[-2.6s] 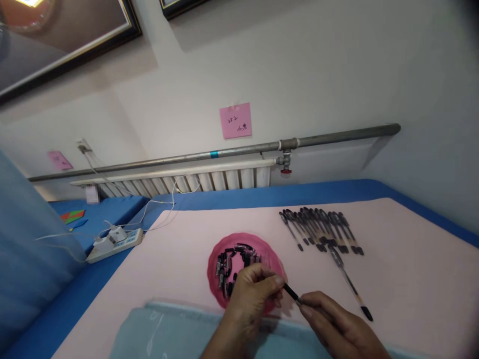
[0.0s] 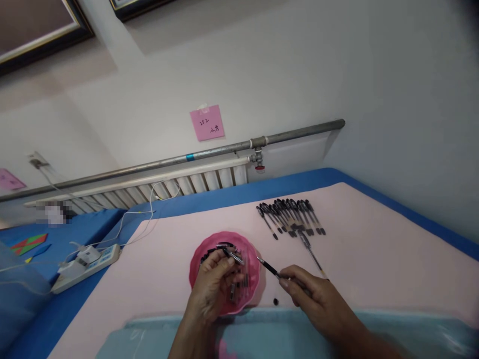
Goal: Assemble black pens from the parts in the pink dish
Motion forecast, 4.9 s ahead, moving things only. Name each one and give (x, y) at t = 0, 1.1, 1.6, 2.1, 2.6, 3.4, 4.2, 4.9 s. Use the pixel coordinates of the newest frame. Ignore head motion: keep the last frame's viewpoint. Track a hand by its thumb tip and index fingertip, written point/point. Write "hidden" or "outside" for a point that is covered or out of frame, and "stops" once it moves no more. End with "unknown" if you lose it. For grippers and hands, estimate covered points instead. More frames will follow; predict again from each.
black pen: (284, 280) (288, 287) (288, 286) (288, 284) (288, 285) (290, 280) (285, 285) (335, 252)
clear and black pen cap: (235, 257) (245, 264) (251, 267) (250, 265) (251, 266) (235, 257) (251, 268) (317, 240)
left hand: (235, 257)/(232, 253) (248, 263)/(239, 263) (257, 271)/(249, 264) (255, 268)/(249, 258) (257, 269)/(252, 265) (231, 257)/(235, 256) (247, 265)/(249, 267) (237, 258)/(236, 256)
right hand: (281, 278)/(280, 288) (288, 287)/(289, 298) (286, 284)/(286, 294) (287, 282)/(286, 294) (285, 282)/(286, 294) (289, 277)/(291, 290) (285, 285)/(283, 293) (340, 251)/(334, 258)

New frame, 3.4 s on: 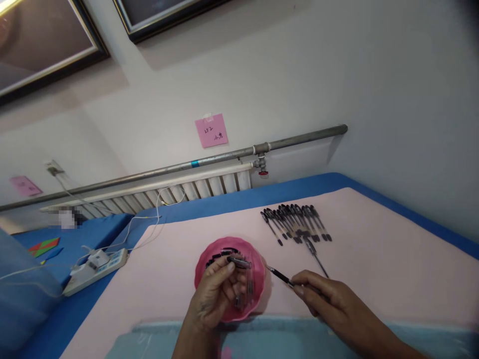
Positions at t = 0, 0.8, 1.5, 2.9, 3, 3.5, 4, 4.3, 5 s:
black pen: (295, 286) (290, 292) (341, 260) (333, 268) stops
clear and black pen cap: (239, 262) (256, 274) (323, 247) (317, 247) stops
pink dish: (231, 278) (231, 278) (231, 278) (231, 278) (231, 278) (231, 289) stops
clear pen barrel: hidden hidden hidden hidden hidden hidden hidden (245, 257) (242, 246)
left hand: (236, 263)/(240, 261) (252, 271)/(254, 273) (242, 263)/(241, 261) (241, 318)/(244, 315) (252, 323)/(253, 323) (205, 255)/(209, 259) (237, 273)/(241, 272) (241, 274)/(237, 268) (228, 272)/(232, 274)
right hand: (293, 283)/(296, 297) (290, 292)/(288, 300) (346, 258)/(341, 265) (266, 299)/(256, 301) (275, 286)/(269, 291) (243, 256)/(244, 264) (245, 268)/(243, 276) (252, 258)/(244, 256) (247, 250)/(241, 245)

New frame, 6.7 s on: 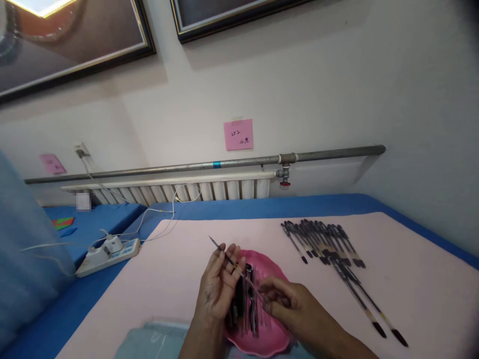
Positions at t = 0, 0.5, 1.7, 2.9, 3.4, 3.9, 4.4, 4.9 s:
clear pen barrel: (258, 293) (257, 294) (258, 296) (262, 282) (224, 267) (214, 268) (215, 267) (226, 267)
thin black ink refill: (227, 256) (230, 257) (231, 259) (249, 260) (213, 247) (207, 248) (208, 248) (212, 251)
black pen end plug: (276, 306) (276, 306) (276, 306) (276, 306) (276, 306) (267, 297) (259, 288) (251, 279)
left hand: (225, 253)/(223, 248) (228, 253)/(225, 248) (228, 253)/(227, 249) (259, 267)/(261, 268) (217, 247)/(221, 245) (212, 246)/(214, 245) (213, 247)/(216, 245) (217, 250)/(217, 248)
right hand: (265, 303)/(258, 297) (265, 305)/(257, 300) (267, 307)/(258, 303) (267, 292)/(263, 285) (278, 284)/(275, 292) (259, 294)/(249, 299) (252, 289)/(252, 297) (248, 284)/(245, 291)

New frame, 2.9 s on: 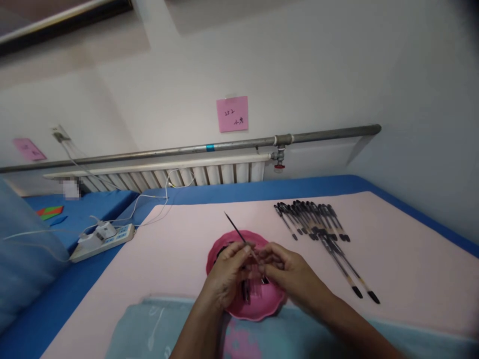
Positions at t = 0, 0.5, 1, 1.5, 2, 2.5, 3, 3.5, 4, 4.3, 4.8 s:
clear pen barrel: (254, 257) (218, 246) (208, 247) (210, 247) (220, 246) (224, 242) (225, 240) (228, 242) stops
thin black ink refill: (242, 238) (206, 228) (201, 230) (202, 229) (205, 232) (206, 231) (206, 229) (209, 232) stops
black pen end plug: (265, 279) (265, 279) (258, 271) (250, 263) (243, 256) (243, 254) (247, 252) (251, 253) stops
left hand: (252, 244)/(254, 245) (211, 228)/(214, 226) (206, 227)/(208, 226) (207, 228)/(210, 227) (211, 231)/(211, 229) (216, 231)/(213, 230) (219, 229)/(218, 233) (221, 231)/(220, 235) stops
right hand: (259, 266)/(256, 260) (270, 258)/(267, 265) (252, 268)/(242, 273) (245, 264)/(245, 271) (241, 260)/(238, 266) (242, 256)/(239, 258) (249, 250)/(244, 253) (246, 255)/(244, 254) (248, 255)/(249, 263) (249, 256)/(252, 264) (246, 258)/(250, 267)

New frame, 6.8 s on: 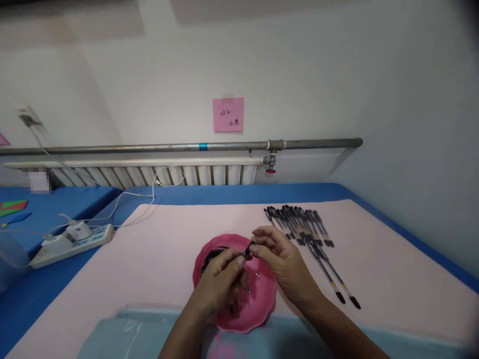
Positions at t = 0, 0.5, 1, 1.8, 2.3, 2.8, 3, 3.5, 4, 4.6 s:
black rubber grip sleeve: (249, 250) (238, 251) (215, 240) (237, 255) (243, 253) (242, 254) (241, 254) (241, 252) (239, 253) (208, 237)
silver pen tip cone: hidden hidden hidden (255, 239) (247, 243) (246, 242) (245, 243) (244, 244) (243, 245) (210, 226)
left hand: (244, 253)/(249, 259) (238, 245)/(243, 245) (216, 237)/(221, 237) (235, 247)/(238, 253) (242, 250)/(244, 256) (242, 250)/(242, 256) (249, 255)/(250, 257) (239, 248)/(241, 253) (238, 250)/(237, 259) (212, 238)/(215, 240)
right hand: (252, 245)/(255, 234) (244, 254)/(244, 246) (253, 286)/(253, 297) (254, 236)/(250, 237) (249, 241)/(249, 242) (245, 245)/(244, 244) (243, 244)/(236, 242) (250, 239)/(237, 236) (244, 246)/(238, 249) (237, 265)/(229, 269)

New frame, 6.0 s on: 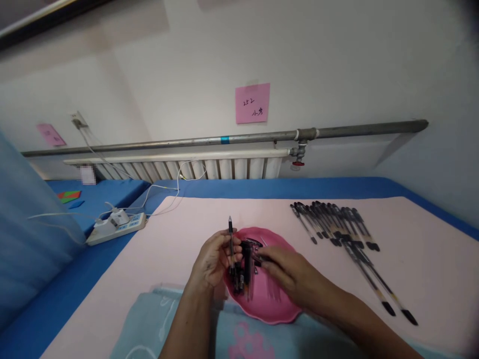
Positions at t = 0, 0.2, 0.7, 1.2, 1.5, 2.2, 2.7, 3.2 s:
clear pen barrel: (232, 256) (237, 257) (242, 259) (246, 265) (248, 268) (250, 271) stops
black pen end plug: (234, 283) (230, 278) (232, 280) (233, 284) (234, 286) (236, 288) (238, 289) (243, 290)
black rubber grip sleeve: (231, 228) (246, 233) (252, 236) (261, 246) (265, 250) (266, 251) stops
silver pen tip cone: (230, 218) (250, 224) (257, 227) (268, 239) (272, 242) hidden hidden hidden
clear and black pen cap: (261, 259) (272, 238) (280, 229) (285, 231) (283, 235) (280, 240) (278, 243) (273, 244)
left hand: (235, 237)/(236, 231) (246, 241)/(247, 238) (252, 244)/(252, 242) (258, 251)/(260, 250) (261, 255)/(264, 254) (262, 255)/(265, 254) (263, 255)/(266, 254) (263, 247)/(265, 254)
right hand: (263, 262)/(251, 262) (277, 239)/(273, 236) (288, 232)/(289, 227) (293, 227)/(288, 222) (290, 231)/(285, 223) (288, 231)/(281, 230) (287, 235)/(278, 231) (281, 237)/(272, 232)

